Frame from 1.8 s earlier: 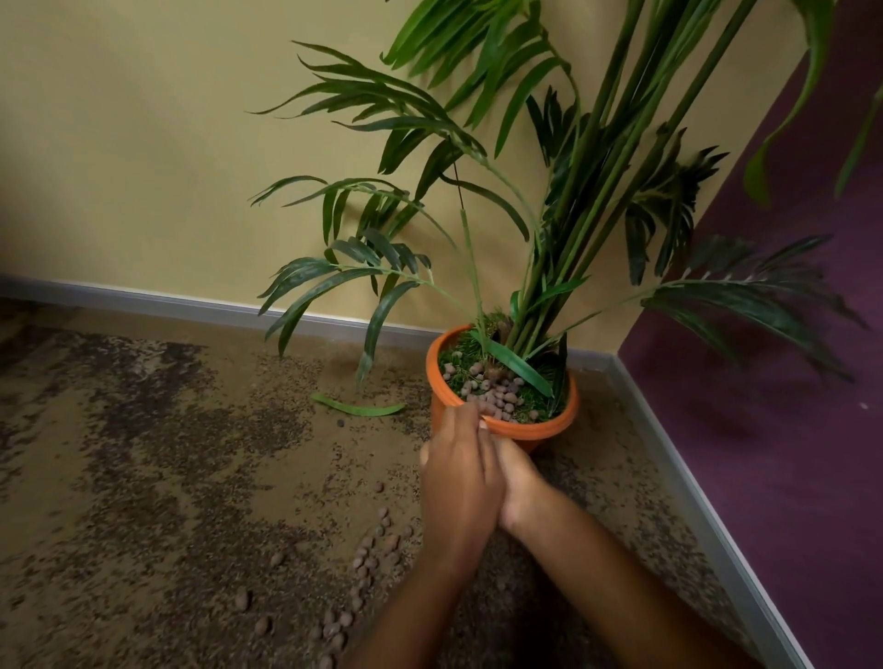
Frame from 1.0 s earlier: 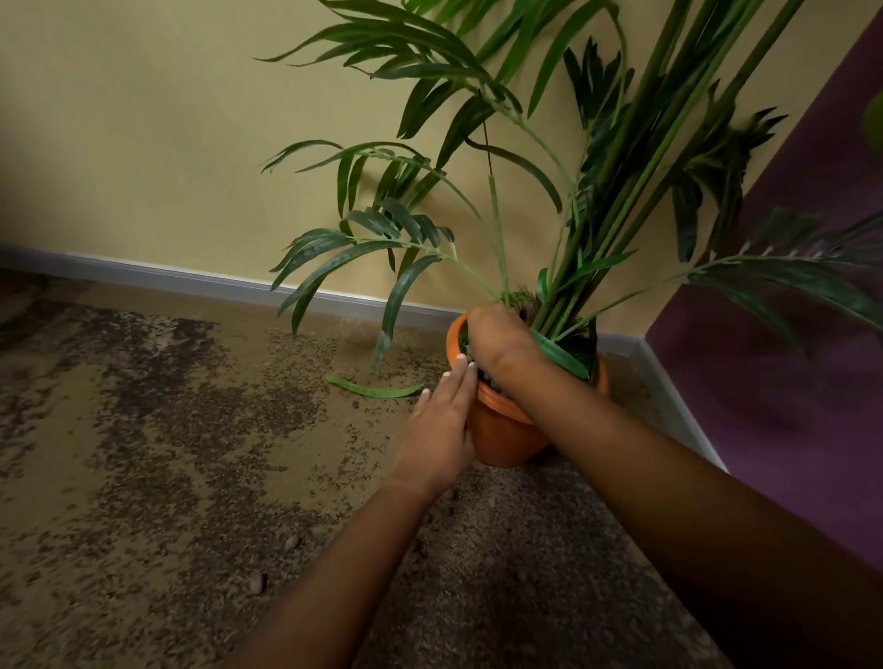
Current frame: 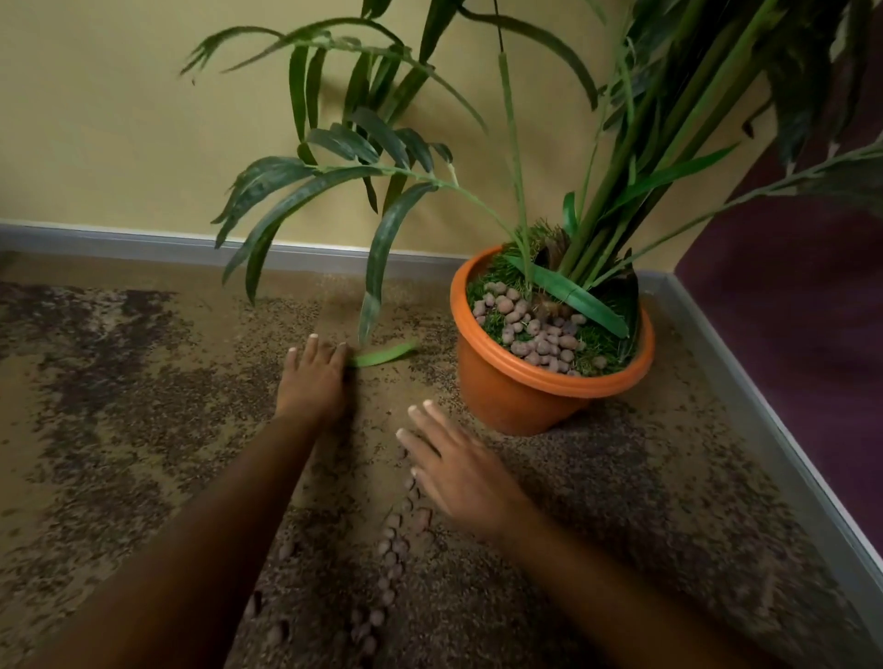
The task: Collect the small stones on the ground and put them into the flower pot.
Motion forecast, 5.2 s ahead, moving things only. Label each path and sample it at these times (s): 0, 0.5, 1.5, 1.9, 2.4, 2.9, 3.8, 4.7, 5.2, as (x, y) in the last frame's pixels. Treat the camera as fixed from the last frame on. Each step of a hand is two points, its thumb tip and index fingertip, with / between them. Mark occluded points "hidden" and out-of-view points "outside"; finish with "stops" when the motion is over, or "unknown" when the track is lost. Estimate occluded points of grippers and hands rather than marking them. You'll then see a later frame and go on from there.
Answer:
loose green leaf: (373, 359) (367, 358) (514, 242) (659, 187) hidden hidden hidden hidden hidden
handful of small brown pebbles: (396, 541) (396, 541) (396, 541) (396, 541) (396, 541) (396, 541) (396, 541) (379, 582) (409, 543)
left hand: (335, 373)/(342, 332) (331, 377)/(337, 362) (559, 329)/(543, 281) (525, 315)/(539, 272) (484, 378)/(498, 306) (471, 396)/(494, 311) (346, 554)/(296, 491) (413, 619)/(368, 542) (394, 579)/(379, 593)
right hand: (412, 468)/(399, 425) (413, 428)/(411, 394) (531, 269)/(508, 271) (678, 207)/(659, 210) (583, 268)/(573, 240) (578, 288)/(569, 269) (401, 504)/(410, 452) (388, 567)/(379, 524) (405, 565)/(427, 538)

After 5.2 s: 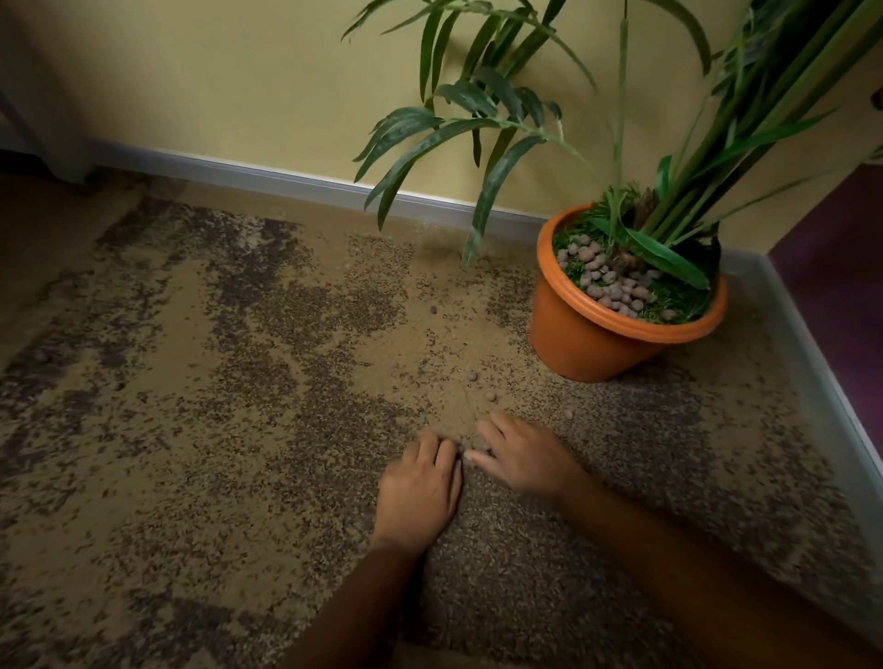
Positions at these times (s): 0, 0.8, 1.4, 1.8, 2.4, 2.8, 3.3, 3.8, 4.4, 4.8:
handful of small brown pebbles: hidden hidden (586, 332) (594, 240) (646, 208) hidden hidden hidden hidden hidden
handful of small brown pebbles: (483, 424) (530, 377) (614, 227) (634, 225) (644, 215) hidden hidden hidden hidden hidden
left hand: (460, 464)/(445, 475) (475, 406)/(476, 438) (507, 323)/(521, 311) (521, 258)/(543, 240) (578, 184)/(633, 185) (572, 173)/(620, 202) (610, 316)/(594, 263) (542, 505)/(537, 460) (503, 432)/(482, 382) (491, 396)/(486, 370)
right hand: (467, 461)/(489, 441) (531, 342)/(515, 362) (639, 213)/(606, 205) (606, 208)/(606, 197) (633, 218)/(640, 198) (631, 206)/(633, 189) (636, 322)/(605, 321) (570, 513)/(592, 463) (520, 458)/(535, 405) (508, 416)/(513, 375)

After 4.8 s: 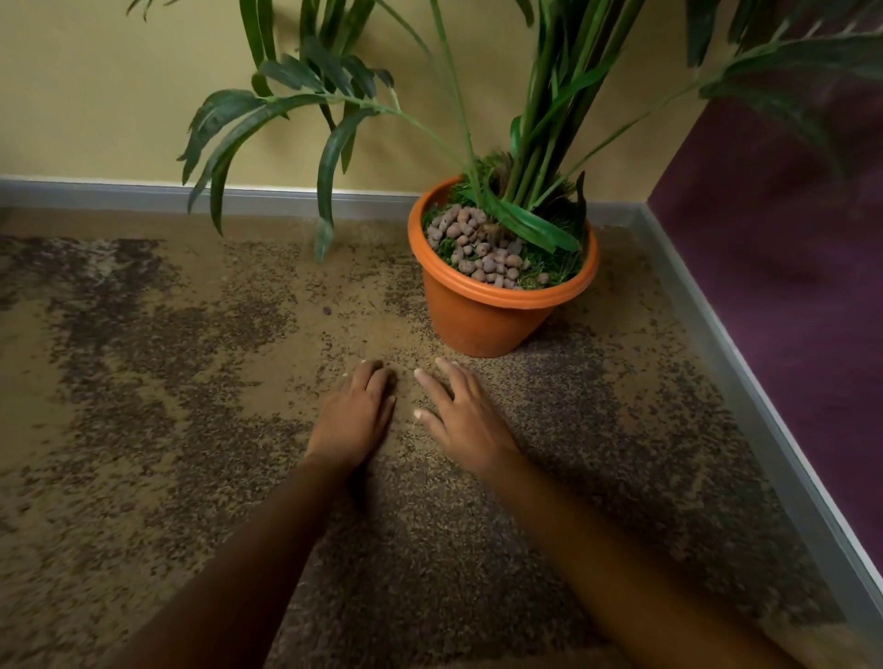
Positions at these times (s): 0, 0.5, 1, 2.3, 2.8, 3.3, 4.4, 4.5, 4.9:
handful of small brown pebbles: hidden hidden (339, 485) hidden (459, 445) (430, 376) hidden hidden hidden
left hand: (395, 391)/(390, 365) (362, 430)/(352, 438) (353, 506)/(324, 500) (340, 466)/(349, 472) (453, 414)/(471, 417) (416, 358)/(435, 342) (438, 207)/(432, 185) (439, 270)/(426, 225) (345, 436)/(348, 397)
right hand: (417, 408)/(418, 365) (392, 410)/(388, 397) (477, 465)/(488, 454) (525, 479)/(518, 475) (457, 431)/(436, 428) (502, 403)/(497, 385) (514, 423)/(526, 385) (505, 427)/(515, 389) (432, 421)/(440, 381)

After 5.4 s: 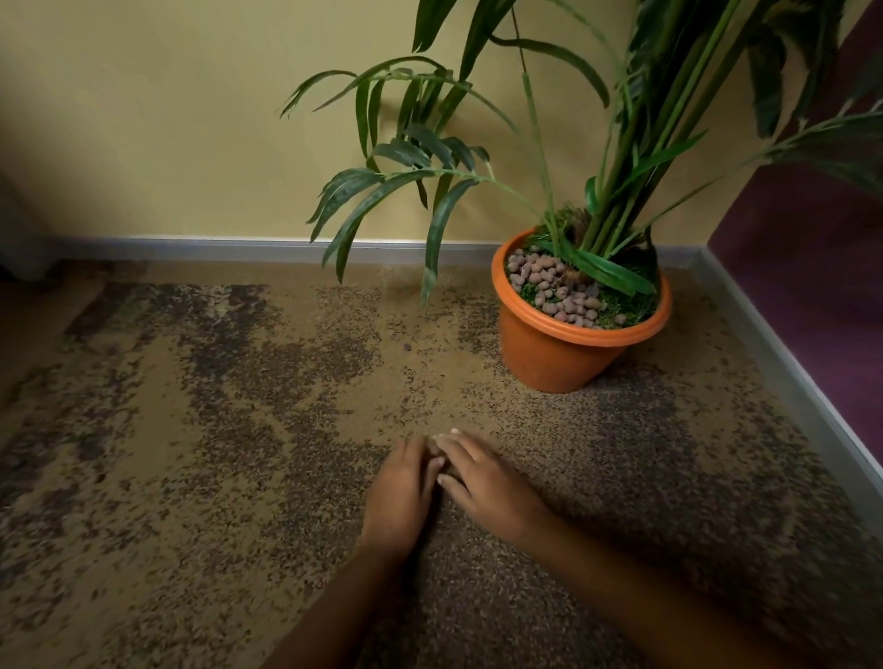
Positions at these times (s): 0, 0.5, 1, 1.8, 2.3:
few small brown pebbles: (436, 450) (491, 421) (499, 428) (506, 415) hidden
left hand: (438, 449)/(435, 444) (434, 367)/(436, 366) (403, 357)/(406, 349) (496, 408)/(517, 409) (460, 276)/(486, 261)
right hand: (437, 468)/(432, 428) (475, 419)/(476, 410) (484, 429)/(484, 421) (513, 416)/(503, 395) (558, 440)/(562, 410)

